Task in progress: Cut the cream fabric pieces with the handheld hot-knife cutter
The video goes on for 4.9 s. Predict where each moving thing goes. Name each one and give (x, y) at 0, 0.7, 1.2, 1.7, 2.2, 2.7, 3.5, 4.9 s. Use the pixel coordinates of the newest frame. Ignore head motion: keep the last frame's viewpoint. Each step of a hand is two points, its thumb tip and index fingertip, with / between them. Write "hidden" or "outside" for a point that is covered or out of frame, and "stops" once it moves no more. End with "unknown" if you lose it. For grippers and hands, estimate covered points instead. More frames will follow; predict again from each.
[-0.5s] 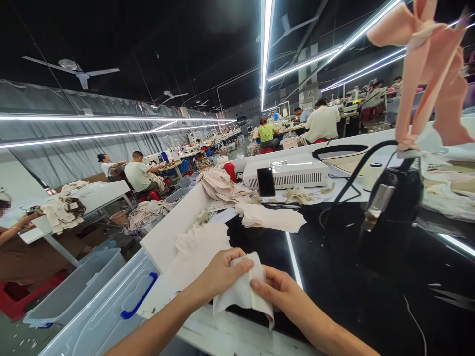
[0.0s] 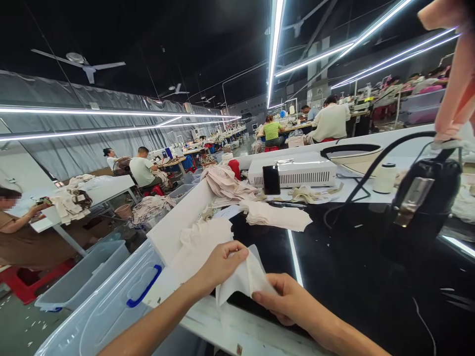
cream fabric piece: (243, 278) (260, 293) (288, 314) (302, 326) (294, 327) (291, 324) (288, 324) (278, 313)
black handheld hot-knife cutter: (423, 206) (423, 206) (423, 206) (416, 208) (345, 212) (327, 212) (327, 213) (337, 211)
left hand: (250, 250)/(247, 261) (268, 258)/(270, 268) (306, 304)/(304, 302) (333, 315)/(332, 319) (351, 329)/(341, 317) (351, 328)/(342, 316) (343, 324)/(340, 316) (332, 314)/(337, 313)
right hand: (248, 292)/(265, 301) (272, 310)/(296, 319) unknown

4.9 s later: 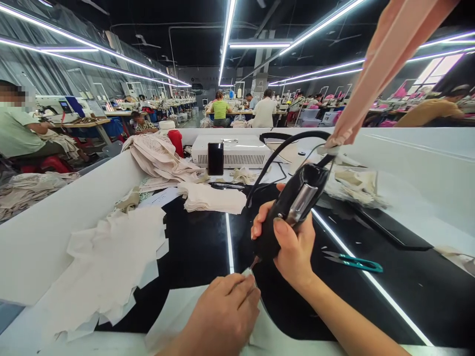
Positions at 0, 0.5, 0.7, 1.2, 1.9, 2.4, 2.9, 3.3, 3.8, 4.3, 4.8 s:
cream fabric piece: (208, 318) (206, 319) (206, 319) (201, 294) (200, 296) (199, 296) (198, 295) (198, 295) (199, 296) (202, 296) (204, 294)
black handheld hot-knife cutter: (291, 210) (289, 211) (286, 211) (310, 206) (322, 227) (324, 226) (326, 226) (333, 225) (340, 230) (340, 235) (350, 237)
left hand: (257, 300)/(259, 292) (256, 298)/(258, 291) (256, 297)/(259, 290) (234, 271)/(240, 264) (276, 323)/(273, 299) (273, 319)/(269, 297) (273, 322)/(271, 295) (274, 319)/(270, 295) (272, 317)/(270, 295) (268, 315)/(271, 301) (263, 310)/(264, 301)
right hand: (270, 215)/(275, 208) (269, 219)/(273, 211) (263, 220)/(268, 211) (286, 221)/(291, 204) (306, 242)/(304, 215) (304, 241)/(304, 214) (304, 241)/(305, 214) (309, 239)/(309, 212) (315, 242)/(314, 216) (312, 248)/(315, 221) (318, 248)/(319, 222)

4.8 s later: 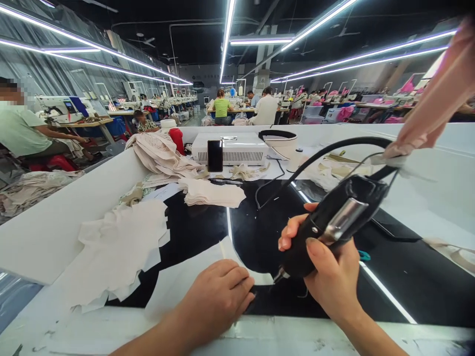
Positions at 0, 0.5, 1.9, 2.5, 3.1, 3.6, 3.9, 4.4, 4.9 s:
cream fabric piece: (202, 277) (205, 277) (207, 278) (206, 278) (205, 277) (202, 276) (202, 275) (218, 267) (218, 293)
black handheld hot-knife cutter: (334, 224) (335, 224) (308, 213) (318, 213) (321, 216) (308, 221) (323, 223) (317, 209) (299, 204)
left hand: (255, 290)/(257, 284) (247, 275)/(249, 280) (248, 279)/(254, 289) (244, 278)/(255, 286) (244, 278)/(255, 287) (245, 281)/(255, 282) (245, 280)/(255, 281) (226, 259)/(234, 261) (223, 262)/(222, 276)
right hand: (301, 231)/(305, 209) (304, 234)/(308, 211) (280, 221)/(287, 201) (287, 220)/(295, 201) (291, 223)/(298, 204) (286, 228)/(290, 208) (297, 230)/(301, 208) (289, 212)/(297, 202) (277, 208)/(285, 205)

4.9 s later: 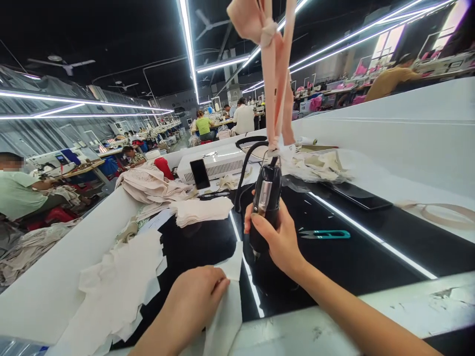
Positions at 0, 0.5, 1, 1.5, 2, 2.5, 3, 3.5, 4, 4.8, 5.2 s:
cream fabric piece: (223, 311) (221, 304) (221, 307) (220, 308) (221, 307) (221, 307) (221, 306) (221, 308) (221, 309) (225, 301) (227, 299)
black handheld hot-knife cutter: (266, 206) (250, 202) (242, 202) (235, 206) (243, 203) (239, 203) (242, 203) (241, 206) (243, 210) (248, 218) (250, 219)
left hand: (222, 278)/(225, 292) (234, 275)/(239, 260) (233, 280)/(234, 263) (234, 278)/(235, 263) (233, 283)/(232, 266) (234, 283)/(233, 265) (234, 285)/(233, 266) (234, 285)/(233, 266) (235, 284)/(237, 265) (235, 283)/(232, 266) (230, 292)/(232, 291)
right hand: (248, 214)/(256, 209) (234, 209)/(242, 208) (226, 211)/(234, 207) (219, 216)/(226, 209) (226, 210)/(235, 208) (225, 213)/(232, 210) (225, 212)/(234, 210) (225, 213)/(233, 210) (225, 220)/(232, 213) (230, 224)/(234, 224) (233, 225)/(238, 212)

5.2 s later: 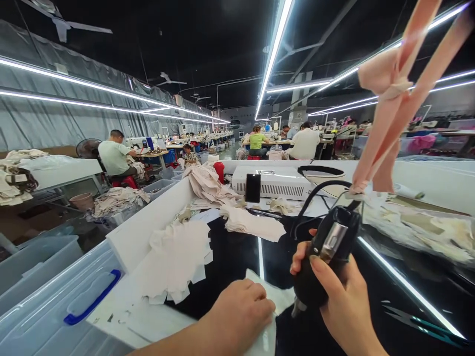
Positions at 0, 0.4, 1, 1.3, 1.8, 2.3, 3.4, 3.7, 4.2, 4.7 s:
cream fabric piece: (261, 321) (256, 311) (250, 316) (251, 318) (250, 322) stops
black handheld hot-knife cutter: (328, 253) (330, 254) (353, 263) (356, 269) (365, 272) (315, 237) (301, 231) (302, 236) (311, 238) (314, 242)
left hand: (266, 317)/(268, 316) (247, 310)/(264, 320) (251, 277)/(265, 282) (257, 282)/(271, 287) (255, 290)/(262, 294) (255, 292)/(263, 298) (255, 292)/(262, 298) (256, 291)/(261, 295) (257, 292)/(261, 298) (263, 305)/(266, 311)
right hand: (306, 251)/(309, 239) (304, 255)/(308, 237) (321, 262)/(328, 247) (322, 270)/(329, 253) (327, 273)/(331, 255) (288, 237)/(299, 231) (275, 232)/(287, 228) (275, 234)/(288, 230) (283, 235)/(295, 231) (285, 240)/(297, 235)

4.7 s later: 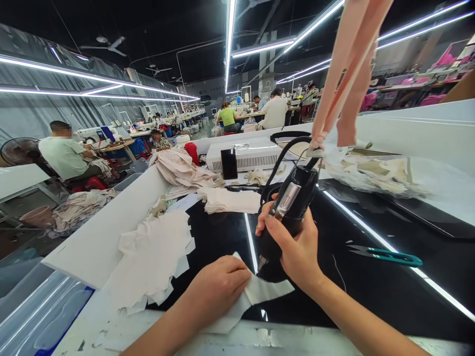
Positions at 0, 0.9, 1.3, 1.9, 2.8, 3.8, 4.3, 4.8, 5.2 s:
cream fabric piece: (237, 297) (237, 299) (235, 297) (229, 292) (229, 292) (228, 292) (242, 292) (237, 295) (224, 280)
black handheld hot-knife cutter: (289, 210) (285, 215) (288, 216) (326, 225) (300, 221) (289, 218) (338, 198) (359, 188) (359, 188)
left hand: (249, 278)/(253, 282) (246, 282)/(254, 283) (246, 282)/(253, 281) (264, 290)/(271, 291) (256, 295)/(272, 293) (252, 293)/(267, 289) (249, 275)/(252, 279) (246, 253)/(250, 254) (227, 242)/(227, 230)
right hand: (261, 214)/(273, 205) (256, 218)/(268, 211) (262, 218)/(273, 211) (288, 226)/(303, 216) (270, 223)/(284, 217) (264, 218)/(272, 215) (326, 216)/(336, 199) (250, 284)/(246, 278) (221, 255)/(220, 257)

